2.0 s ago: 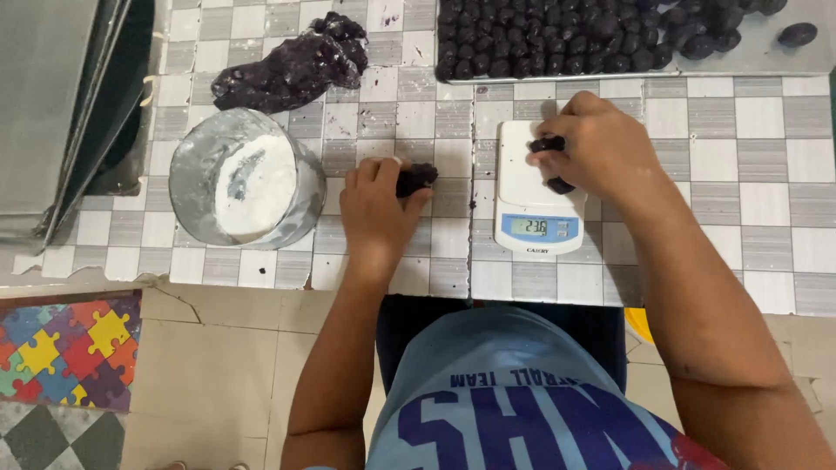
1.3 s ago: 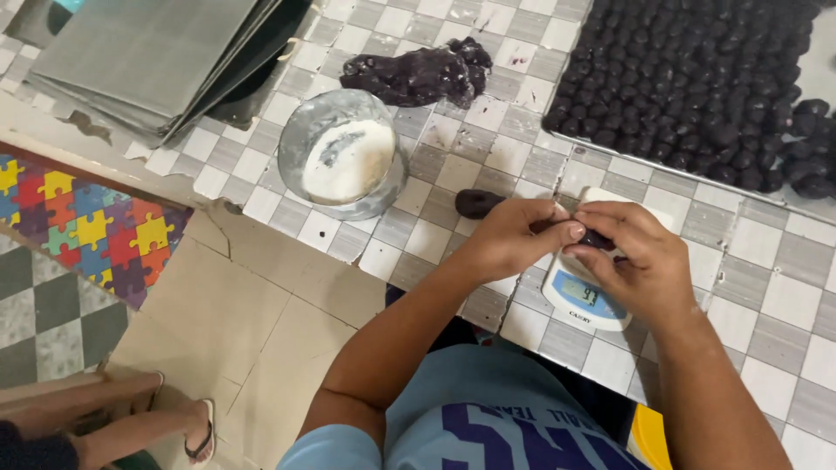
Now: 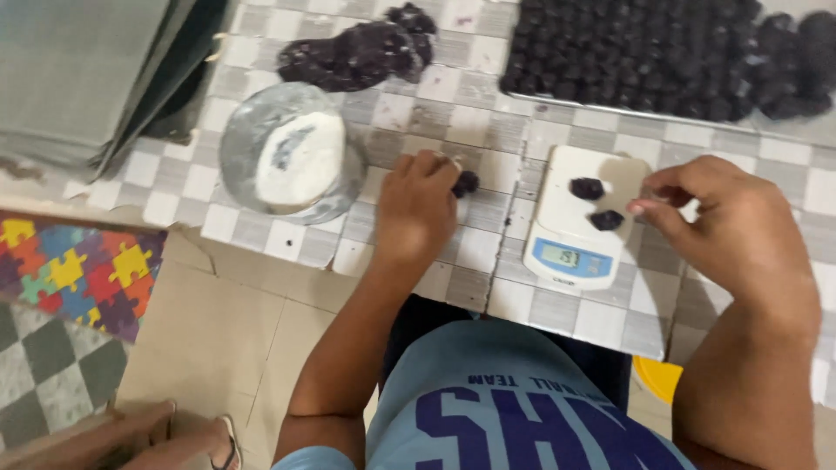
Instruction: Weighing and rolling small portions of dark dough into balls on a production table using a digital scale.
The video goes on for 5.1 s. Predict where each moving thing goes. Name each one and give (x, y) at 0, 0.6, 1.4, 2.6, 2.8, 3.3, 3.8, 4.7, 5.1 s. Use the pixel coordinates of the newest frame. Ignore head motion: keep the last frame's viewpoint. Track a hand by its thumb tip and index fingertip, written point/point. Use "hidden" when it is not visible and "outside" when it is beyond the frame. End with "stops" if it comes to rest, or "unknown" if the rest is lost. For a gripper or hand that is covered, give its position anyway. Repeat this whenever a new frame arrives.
small dark dough portion: (606, 219) (606, 219) (777, 162) (782, 192) (783, 199) (605, 204) (602, 222) (799, 131) (806, 140)
left hand: (441, 190)/(457, 166) (447, 189)/(467, 182) (457, 181)/(470, 177) (597, 212)/(606, 136) (537, 156)/(531, 157) (498, 194)/(495, 187) (589, 212)/(585, 217) (465, 190)/(455, 158) (472, 198)/(467, 171)
right hand: (637, 207)/(649, 190) (582, 235)/(615, 180) (769, 173)/(780, 140) (585, 209)/(589, 176) (746, 189)/(757, 180) (590, 212)/(603, 186) (576, 228)/(587, 198) (832, 135)/(804, 102) (802, 145)/(815, 116)

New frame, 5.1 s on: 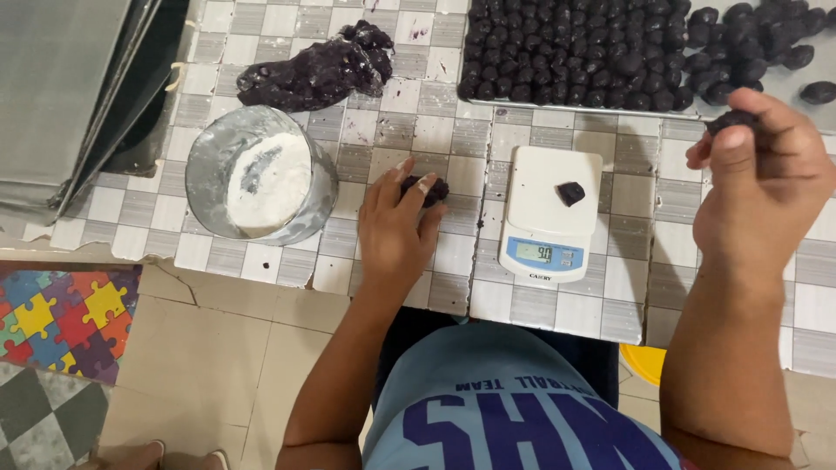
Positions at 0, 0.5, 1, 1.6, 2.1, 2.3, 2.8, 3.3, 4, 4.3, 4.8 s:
small dark dough portion: (734, 124) (571, 193) (667, 151) (653, 154) (653, 154) (658, 157) (640, 162) (571, 197) (526, 188) (556, 222) (631, 198)
small dark dough portion: (571, 193) (571, 193) (540, 180) (547, 183) stops
left hand: (440, 205)/(432, 179) (463, 201)/(455, 177) (537, 202)/(536, 161) (450, 188)/(431, 181) (450, 204)/(431, 193) (476, 192)/(457, 174) (433, 195)/(423, 196) (569, 218)/(546, 201) (434, 162)/(449, 124) (486, 160)/(611, 137) (474, 182)/(451, 109)
right hand: (730, 128)/(740, 101) (561, 209)/(569, 168) (669, 150)/(667, 133) (658, 155)/(658, 139) (650, 161)/(658, 141) (656, 157)/(661, 144) (632, 164)/(639, 152) (590, 202)/(569, 172) (524, 198)/(515, 171) (535, 256)/(582, 131) (674, 183)/(635, 177)

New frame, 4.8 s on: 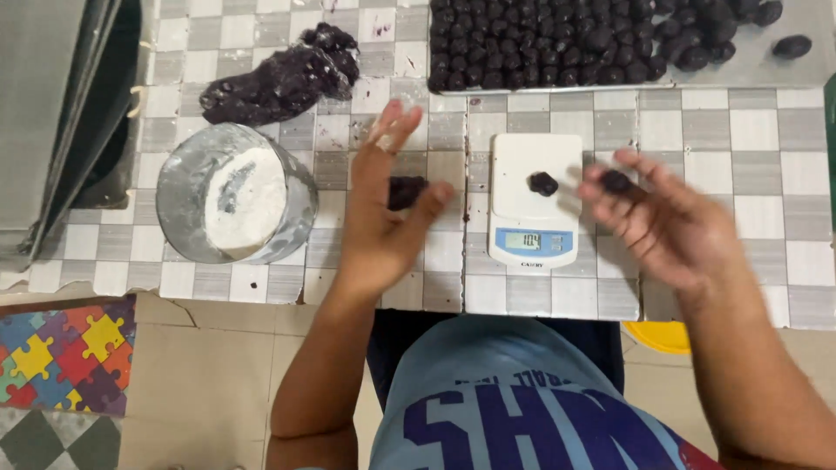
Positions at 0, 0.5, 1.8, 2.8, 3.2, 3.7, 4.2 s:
short log of dark dough: (408, 193) (408, 193) (418, 194) (424, 200) (426, 202) (421, 218) (504, 210)
small dark dough portion: (542, 184) (537, 199) (545, 185) (548, 234) hidden hidden hidden
left hand: (452, 184)/(420, 112) (488, 210)/(480, 198) (427, 222)/(400, 203) (466, 219)/(447, 155) (430, 216)/(418, 197) (443, 217)/(428, 204) (525, 217)/(516, 131)
right hand: (655, 162)/(615, 160) (532, 203)/(529, 188) (547, 196)/(557, 150) (589, 198)/(540, 211) (461, 219)/(458, 144) (580, 162)/(578, 150) (521, 259)/(505, 173)

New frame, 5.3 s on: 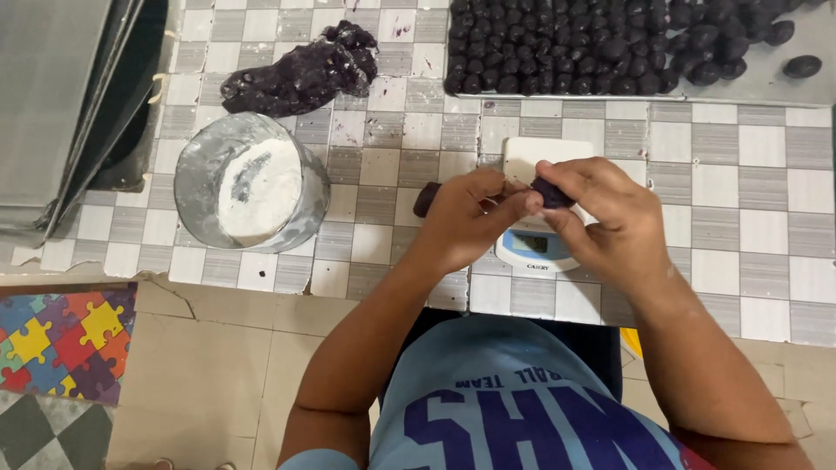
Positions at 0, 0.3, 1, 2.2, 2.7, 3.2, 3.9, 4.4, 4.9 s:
small dark dough portion: hidden hidden (562, 207) (562, 207) (562, 207) (562, 207) (552, 201) (582, 175) (635, 127)
small dark dough portion: (551, 193) (551, 205) (565, 181) (542, 154) (556, 187) (577, 238) (564, 125) stops
left hand: (538, 200)/(531, 206) (545, 200)/(539, 195) (494, 192)/(498, 179) (429, 207)/(407, 161) (487, 114)/(601, 67) (526, 158)/(591, 98) (447, 162)/(465, 120) (474, 170)/(563, 138) (462, 197)/(439, 145)
right hand: (538, 204)/(538, 168) (535, 205)/(531, 183) (556, 190)/(569, 145) (538, 163)/(532, 145) (513, 264)/(645, 94) (641, 206)/(651, 141) (537, 210)/(546, 196) (464, 348)/(497, 243) (649, 134)/(666, 112)

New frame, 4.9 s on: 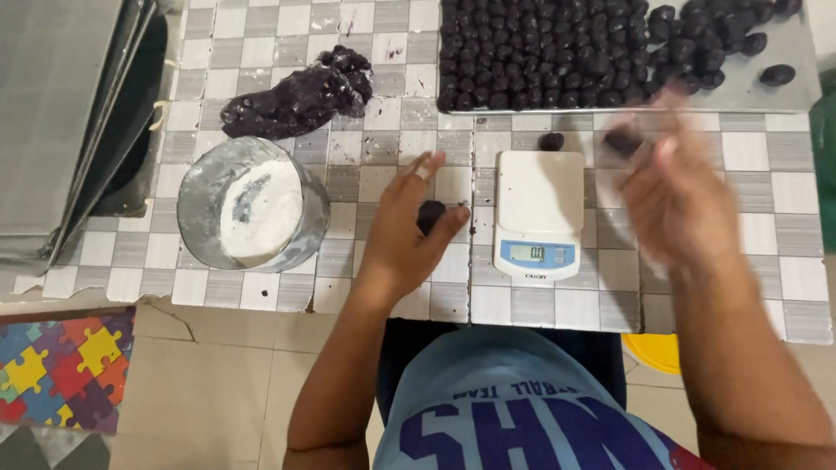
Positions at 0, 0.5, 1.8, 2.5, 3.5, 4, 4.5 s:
short log of dark dough: (431, 217) (434, 225) (512, 214) (439, 200) (438, 222) (438, 234) (438, 234)
small dark dough portion: (551, 141) (580, 118) hidden hidden hidden hidden hidden
small dark dough portion: hidden hidden hidden (685, 170) hidden hidden (599, 209)
left hand: (462, 211)/(438, 162) (447, 232)/(432, 198) (520, 227)/(469, 134) (455, 197)/(458, 177) (493, 113)/(570, 75) (592, 195)/(640, 198) (493, 192)/(482, 141)
right hand: (637, 146)/(651, 125) (572, 122)/(569, 109) (544, 248)/(539, 171) (643, 169)/(652, 155) (508, 283)/(505, 167) (599, 247)/(623, 140) (638, 188)/(587, 172)

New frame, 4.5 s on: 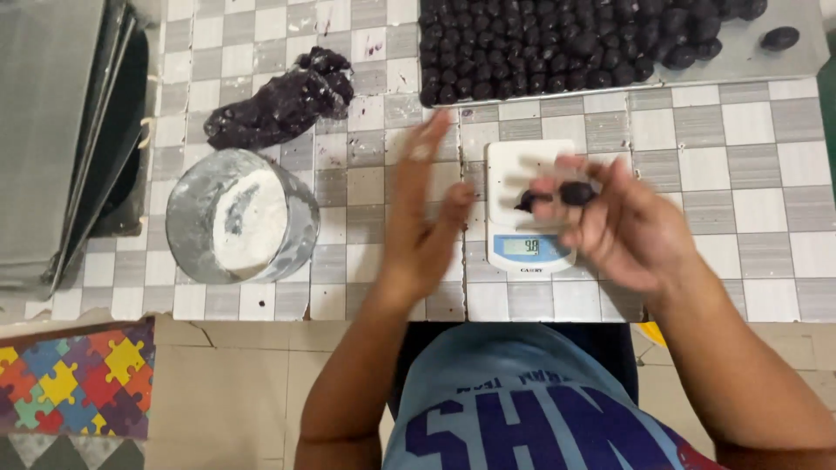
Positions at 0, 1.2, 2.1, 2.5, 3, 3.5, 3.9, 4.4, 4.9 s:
short log of dark dough: (411, 232) (411, 232) (472, 233) (403, 215) (423, 200) (467, 221) (405, 207) (427, 188) (411, 190)
small dark dough portion: (530, 201) (570, 239) hidden hidden hidden hidden hidden hidden hidden
small dark dough portion: (576, 193) (556, 123) hidden hidden hidden hidden hidden hidden hidden
small dark dough portion: hidden hidden (516, 219) (533, 172) (533, 172) (506, 216) (530, 171) (520, 165) (518, 173)
left hand: (462, 185)/(453, 128) (540, 249)/(553, 144) (488, 235)/(477, 227) (425, 217)/(416, 204) (438, 216)/(430, 188) (501, 222)/(499, 218) (432, 195)/(435, 194) (437, 197)/(435, 179) (429, 186)/(425, 175)
right hand: (622, 165)/(568, 152) (580, 217)/(605, 156) (493, 232)/(488, 207) (563, 177)/(558, 143) (566, 176)/(578, 140) (500, 232)/(496, 207) (537, 200)/(536, 165) (569, 155)/(574, 134) (514, 186)/(511, 168)

